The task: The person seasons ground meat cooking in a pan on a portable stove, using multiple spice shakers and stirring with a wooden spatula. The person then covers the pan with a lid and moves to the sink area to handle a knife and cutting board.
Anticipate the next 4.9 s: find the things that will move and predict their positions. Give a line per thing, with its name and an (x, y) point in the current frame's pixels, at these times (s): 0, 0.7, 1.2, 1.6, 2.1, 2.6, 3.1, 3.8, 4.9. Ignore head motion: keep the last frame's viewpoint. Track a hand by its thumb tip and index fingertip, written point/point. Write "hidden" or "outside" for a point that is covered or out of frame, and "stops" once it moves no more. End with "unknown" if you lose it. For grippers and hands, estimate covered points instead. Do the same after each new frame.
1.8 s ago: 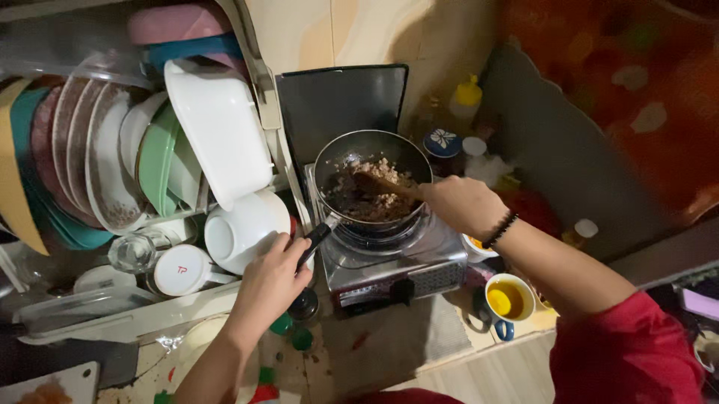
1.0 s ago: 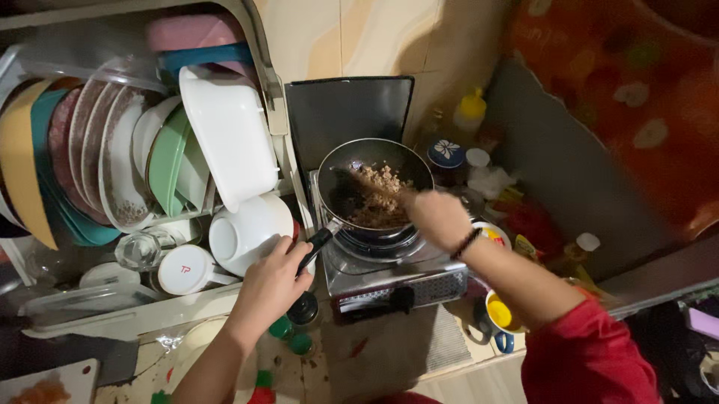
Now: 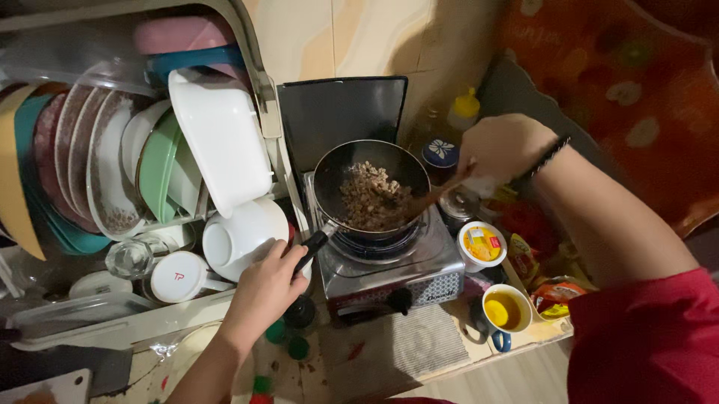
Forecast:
wooden spatula: (433, 196) (408, 213) (394, 202) (380, 176) (377, 186) (381, 185) (380, 191) (387, 192) (386, 205)
right hand: (476, 176)/(468, 177) (442, 205)/(433, 201) (436, 200)/(422, 195) (430, 202)/(414, 186) (422, 210)/(408, 192) (423, 209)/(407, 191) (422, 210)/(406, 190) (425, 206)/(420, 201) (425, 216)/(417, 202)

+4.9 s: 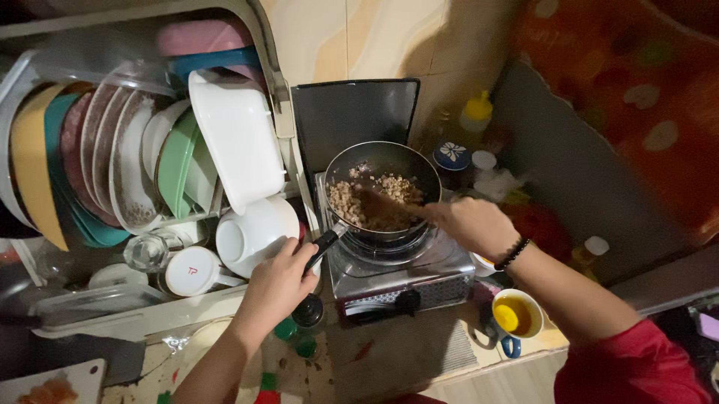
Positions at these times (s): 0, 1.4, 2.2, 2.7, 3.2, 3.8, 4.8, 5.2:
wooden spatula: (395, 206) (427, 187) (417, 176) (393, 196) (407, 198) (449, 182) (401, 209) (416, 189)
right hand: (434, 219)/(426, 204) (463, 209)/(441, 190) (448, 203)/(438, 192) (432, 218)/(419, 204) (456, 201)/(443, 192) (480, 166)/(485, 166) (447, 200)/(436, 189) (474, 181)/(463, 176)

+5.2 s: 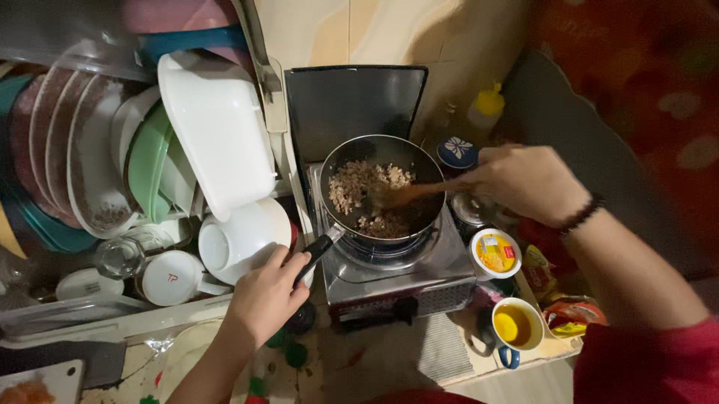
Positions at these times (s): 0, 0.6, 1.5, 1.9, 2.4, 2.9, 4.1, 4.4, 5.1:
wooden spatula: (418, 191) (408, 199) (414, 223) stops
green-topped spice shaker: (295, 353) (295, 353) (301, 360) (336, 362) (377, 334) (379, 320) (414, 173) (372, 147) (388, 177)
green shaker cap: hidden hidden hidden (325, 325) (366, 307) (366, 291) hidden hidden hidden
left hand: (302, 283)/(305, 257) (299, 285)/(303, 257) (300, 363)/(300, 345) (334, 347)/(326, 322) (357, 327)/(369, 300) (365, 304)/(376, 285) (326, 282)/(323, 251) (310, 285)/(305, 256) (313, 286)/(309, 259)
right hand: (482, 187)/(470, 180) (461, 213)/(445, 198) (303, 376)/(306, 346) (345, 356)/(328, 334) (365, 356)/(378, 299) (371, 345)/(385, 290) (416, 186)/(408, 168) (383, 167)/(372, 141) (393, 192)/(386, 167)

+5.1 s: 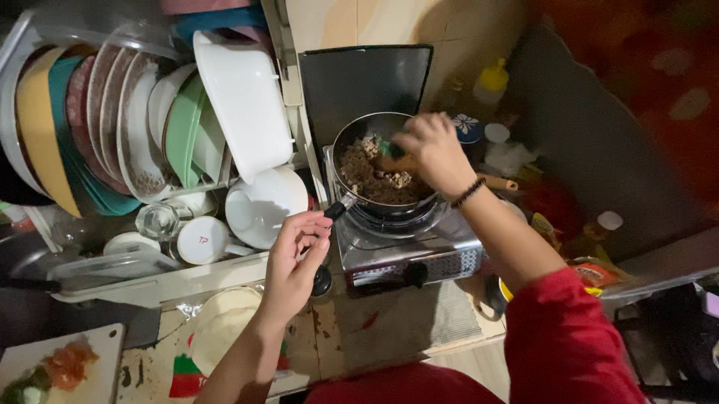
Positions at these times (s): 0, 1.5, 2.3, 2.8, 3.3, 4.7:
green-topped spice shaker: (397, 147) (406, 105) (403, 135) (337, 301) (306, 321) (306, 321)
left hand: (327, 242)/(323, 218) (327, 242)/(322, 217) (306, 255)/(298, 230) (252, 328)/(253, 315) (287, 330)/(275, 334) (323, 239)/(318, 223)
right hand: (401, 163)/(395, 139) (421, 114)/(408, 102) (400, 132)/(424, 94) (340, 313)/(338, 274) (329, 327)/(332, 306) (462, 172)/(438, 163)

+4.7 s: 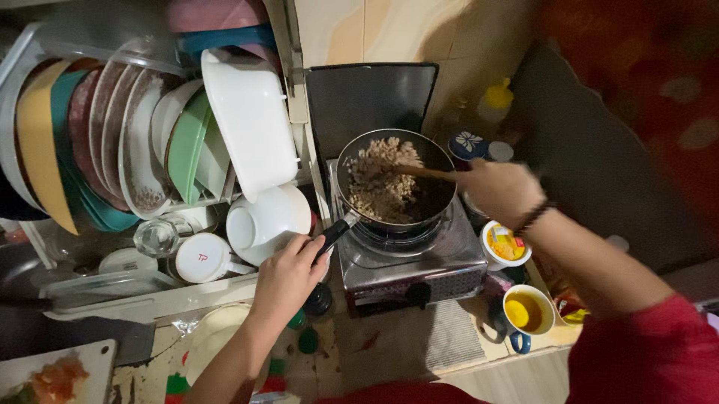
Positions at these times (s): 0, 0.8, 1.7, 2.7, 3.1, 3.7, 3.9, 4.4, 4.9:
wooden spatula: (418, 172) (429, 162) (401, 195) (426, 174) (408, 200) (447, 157) (416, 173) (409, 206) (440, 178)
right hand: (467, 187)/(441, 178) (475, 186)/(454, 176) (449, 200)/(428, 185) (472, 190)/(458, 177) (456, 208)/(437, 195) (482, 183)/(463, 173) (453, 190)/(436, 176) (452, 209)/(427, 196) (491, 176)/(490, 173)

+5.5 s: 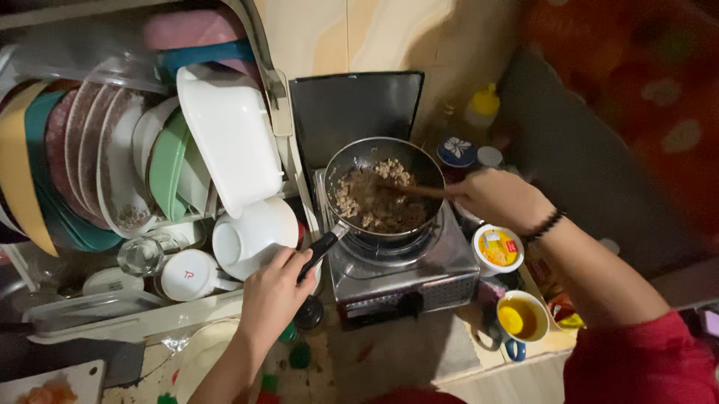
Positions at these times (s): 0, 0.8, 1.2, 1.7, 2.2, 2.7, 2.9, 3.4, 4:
wooden spatula: (411, 190) (383, 195) (389, 203) (407, 190) (402, 162) (427, 183) (444, 197) (408, 186) (425, 194)
right hand: (458, 196)/(444, 187) (429, 206)/(410, 192) (436, 212)/(411, 203) (457, 198)/(431, 190) (446, 178)/(436, 168) (472, 184)/(463, 183) (474, 180)/(488, 181) (447, 179)/(440, 177) (470, 197)/(458, 197)

